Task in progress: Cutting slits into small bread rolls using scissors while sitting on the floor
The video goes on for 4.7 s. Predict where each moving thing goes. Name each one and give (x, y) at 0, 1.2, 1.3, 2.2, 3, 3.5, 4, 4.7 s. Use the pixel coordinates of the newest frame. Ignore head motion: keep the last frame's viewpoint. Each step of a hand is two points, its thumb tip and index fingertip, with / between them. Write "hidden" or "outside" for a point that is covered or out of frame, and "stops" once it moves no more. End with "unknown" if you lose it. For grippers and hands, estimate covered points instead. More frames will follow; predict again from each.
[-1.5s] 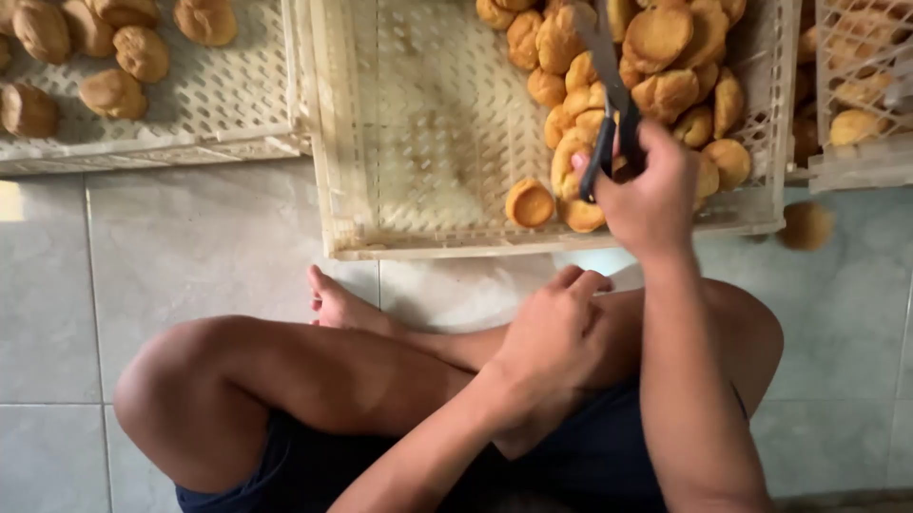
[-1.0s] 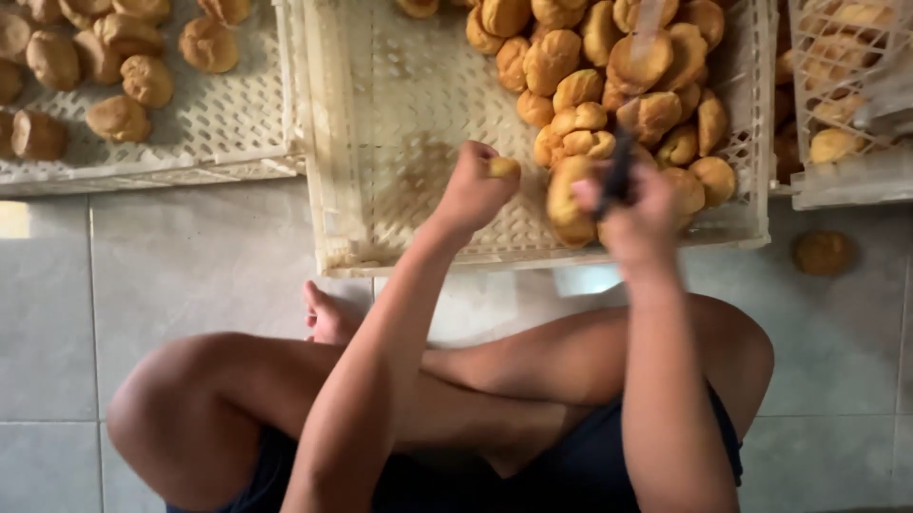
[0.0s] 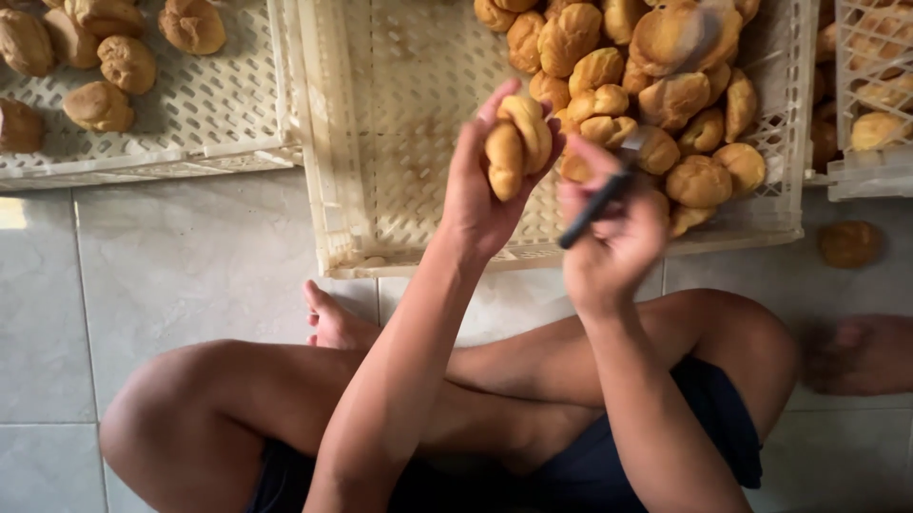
black-handled scissors: (622, 174) (486, 226) (488, 224) (517, 204) (470, 224) (458, 196) (448, 204) (559, 185)
golden bread roll: (504, 160) (394, 129) (403, 132) (445, 137) (366, 110) (406, 122) (382, 119) (262, 81)
golden bread roll: (528, 131) (407, 93) (415, 94) (463, 82) (387, 85) (436, 103) (415, 96) (275, 79)
left hand: (490, 118)/(516, 83) (363, 85)/(376, 57) (372, 81)/(393, 55) (444, 87)/(454, 40) (335, 75)/(366, 61) (385, 92)/(417, 76) (337, 78)/(390, 54) (278, 70)/(277, 60)
right hand: (565, 185)/(578, 175) (507, 274)/(508, 284) (507, 271)/(509, 281) (532, 252)/(531, 269) (497, 278)/(500, 284) (476, 256)/(474, 260) (474, 259)/(469, 279) (576, 245)/(574, 256)

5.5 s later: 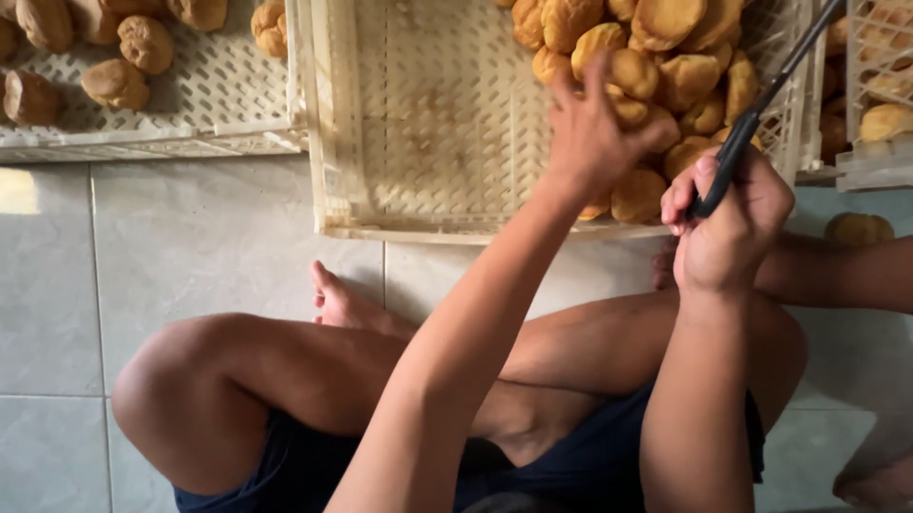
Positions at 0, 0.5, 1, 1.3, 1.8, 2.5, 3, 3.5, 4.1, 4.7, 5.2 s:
black-handled scissors: (750, 117) (775, 65) (657, 19) (625, 32) (592, 81) (618, 92) (616, 68) (547, 149) (539, 162) (505, 178) (523, 155)
golden bread roll: hidden (610, 71) (557, 45) (453, 70) (487, 129) (487, 117) (505, 121) (496, 169) (442, 80) (426, 77) (487, 107)
golden bread roll: hidden hidden hidden hidden hidden hidden (536, 111) (524, 163) (466, 62) (444, 55) (510, 79)
golden bread roll: hidden hidden hidden (560, 71) (521, 102) (534, 119) hidden hidden (553, 108) stops
left hand: (669, 129)/(604, 47) (599, 103)/(611, 38) (541, 123)/(550, 3) (421, 9)/(455, 34) (490, 84)/(531, 72) (469, 85)/(480, 51) (490, 57)/(536, 69) (512, 136)/(521, 117) (420, 23)/(451, 19) (407, 28)/(423, 14) (473, 54)/(504, 44)
right hand: (709, 161)/(703, 171) (714, 127)/(708, 140) (566, 84)/(607, 52) (548, 100)/(588, 77) (535, 138)/(564, 79) (562, 130)/(580, 127) (559, 109)/(568, 142) (501, 208)/(539, 203) (556, 192)/(540, 210) (528, 220)/(527, 235) (544, 203)/(530, 213)

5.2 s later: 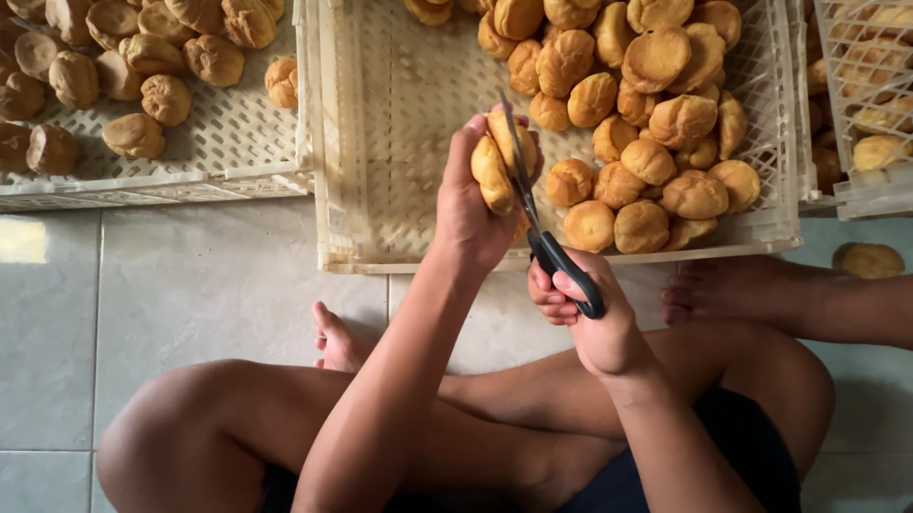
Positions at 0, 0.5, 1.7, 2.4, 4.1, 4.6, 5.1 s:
black-handled scissors: (534, 225) (481, 259) (474, 259) (470, 229) (653, 183) outside outside
golden bread roll: (491, 174) (367, 140) (364, 150) (408, 152) hidden hidden hidden
golden bread roll: (514, 145) (378, 108) (383, 119) (433, 124) hidden hidden hidden
small golden bread roll: (502, 211) (502, 211) (502, 211) (502, 211) (502, 211) (536, 250) (583, 164)
golden bread roll: (867, 261) (867, 261) (867, 261) (867, 261) (867, 261) (867, 261) outside
left hand: (474, 123)/(506, 111) (339, 93)/(362, 77) (360, 105)/(376, 83) (397, 113)/(424, 86) (305, 119)/(342, 74) (512, 263)/(490, 246) (568, 142)/(594, 133)
right hand: (561, 277)/(545, 287) (513, 306)/(512, 324) (511, 312)/(507, 317) (500, 290)/(493, 299) (676, 255)/(656, 260) outside outside

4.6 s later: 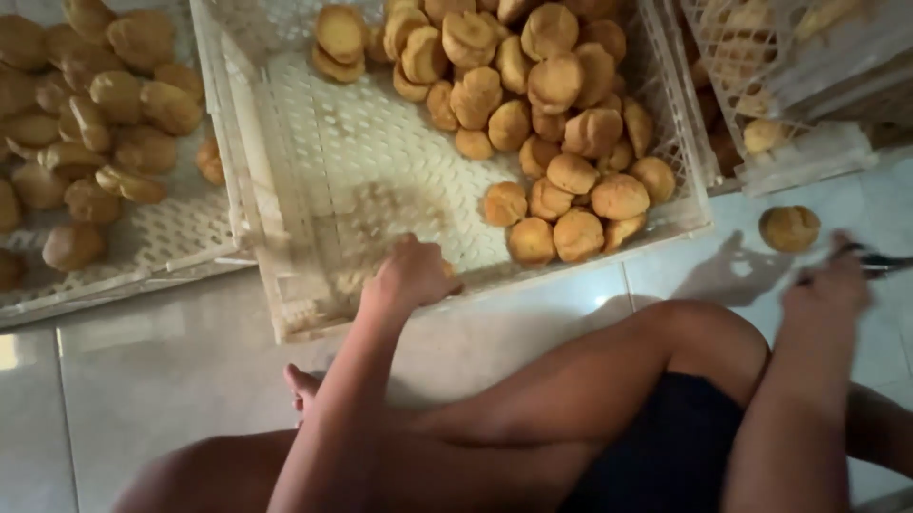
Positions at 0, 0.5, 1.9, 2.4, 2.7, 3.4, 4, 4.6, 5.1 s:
black-handled scissors: (873, 265) (869, 273) (444, 278) (443, 274) (441, 248) (443, 233) (460, 238) (448, 237) (461, 279)
small golden bread roll: (447, 274) (445, 197) (296, 182) (307, 185) (335, 184) (342, 189) (332, 181) (375, 217) (349, 277)
golden bread roll: (789, 228) (884, 246) (361, 159) (366, 163) (398, 160) (404, 155) (402, 144) (412, 162) (378, 192)
left hand: (450, 285)/(428, 271) (462, 167)/(487, 154) (299, 149)/(323, 126) (311, 156)/(331, 130) (350, 151)/(369, 140) (357, 152)/(374, 130) (350, 140)/(366, 117) (377, 161)/(390, 132) (340, 214)/(346, 171)
right hand: (827, 268)/(830, 269) outside/(902, 255) (467, 323)/(469, 329) (459, 316)/(468, 326) (457, 295)/(465, 305) (470, 279)/(466, 289) (482, 288)/(483, 295) (465, 278)/(466, 285) (496, 319)/(502, 329)

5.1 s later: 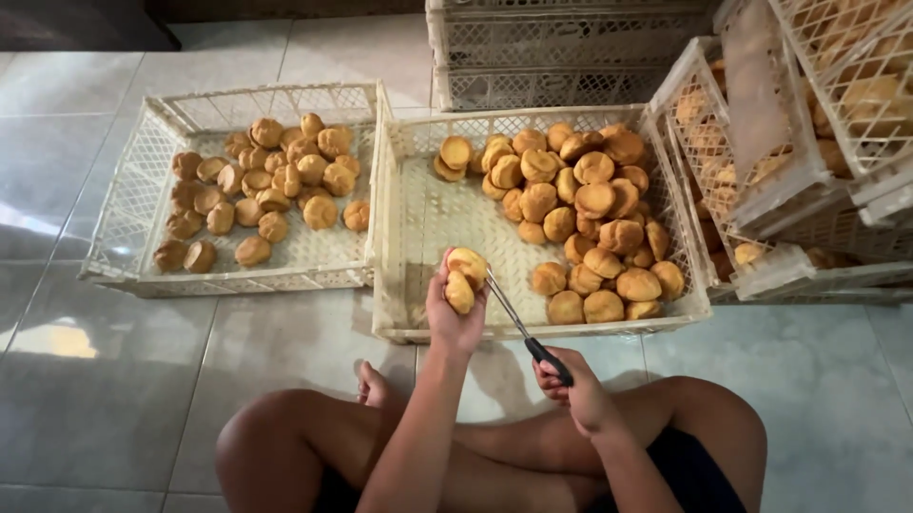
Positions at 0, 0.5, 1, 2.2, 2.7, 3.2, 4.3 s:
black-handled scissors: (522, 331) (514, 331) (511, 327) (493, 347) (489, 329) (493, 335) (497, 331)
small golden bread roll: (458, 292) (471, 302) (478, 306) (431, 274) (447, 278) (448, 279) (459, 280)
golden bread roll: (468, 266) (483, 279) (491, 284) (434, 252) (450, 254) (452, 253) (464, 257)
left hand: (443, 272)/(452, 247) (461, 276)/(476, 260) (470, 275)/(485, 263) (414, 248)/(429, 239) (433, 257)/(444, 245) (436, 252)/(448, 237) (441, 265)/(462, 242)
right hand: (546, 368)/(549, 376) (537, 365)/(532, 371) (519, 359)/(528, 373) (512, 373)/(525, 395) (505, 358)/(520, 375) stops

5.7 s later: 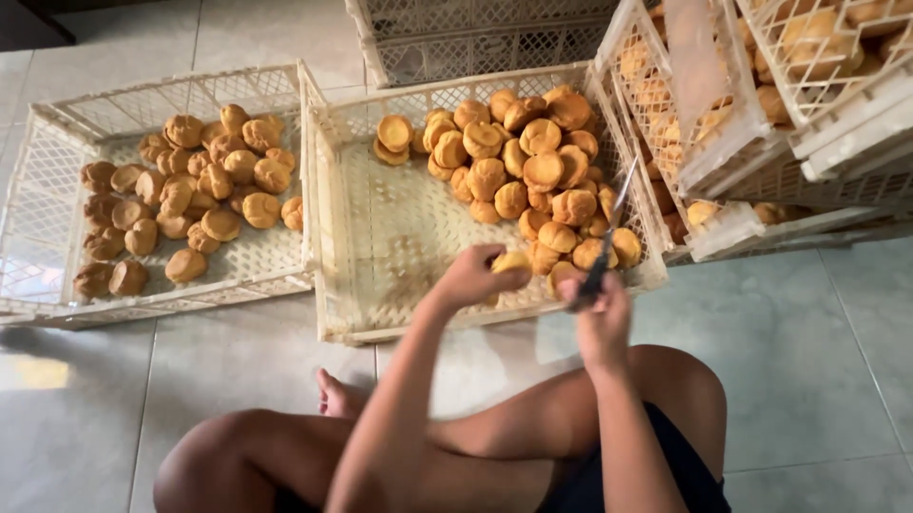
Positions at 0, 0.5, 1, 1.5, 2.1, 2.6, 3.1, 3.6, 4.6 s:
black-handled scissors: (606, 242) (505, 270) (491, 273) (483, 261) (458, 322) (461, 326) (459, 316) (465, 295) (467, 285)
golden bread roll: (511, 265) (451, 295) (453, 284) (460, 274) (396, 267) (393, 266) (405, 268) (422, 264) (435, 267)
golden bread roll: (565, 279) (474, 277) (470, 267) (441, 260) (410, 251) (408, 250) (419, 247) (434, 241) (447, 239)
left hand: (525, 282)/(509, 277) (449, 302)/(452, 247) (450, 259)/(463, 242) (462, 257)/(471, 245) (382, 247)/(392, 235) (378, 250)/(386, 237) (387, 247)/(397, 235) (412, 240)/(415, 227) (437, 244)/(435, 222)
right hand: (564, 281)/(569, 279) (473, 282)/(494, 273) (474, 293)/(488, 295) (463, 295)/(494, 298) (477, 365)/(487, 374) (485, 353)/(494, 375) (467, 345)/(487, 359) (479, 320)/(486, 334) (481, 317)/(492, 327)

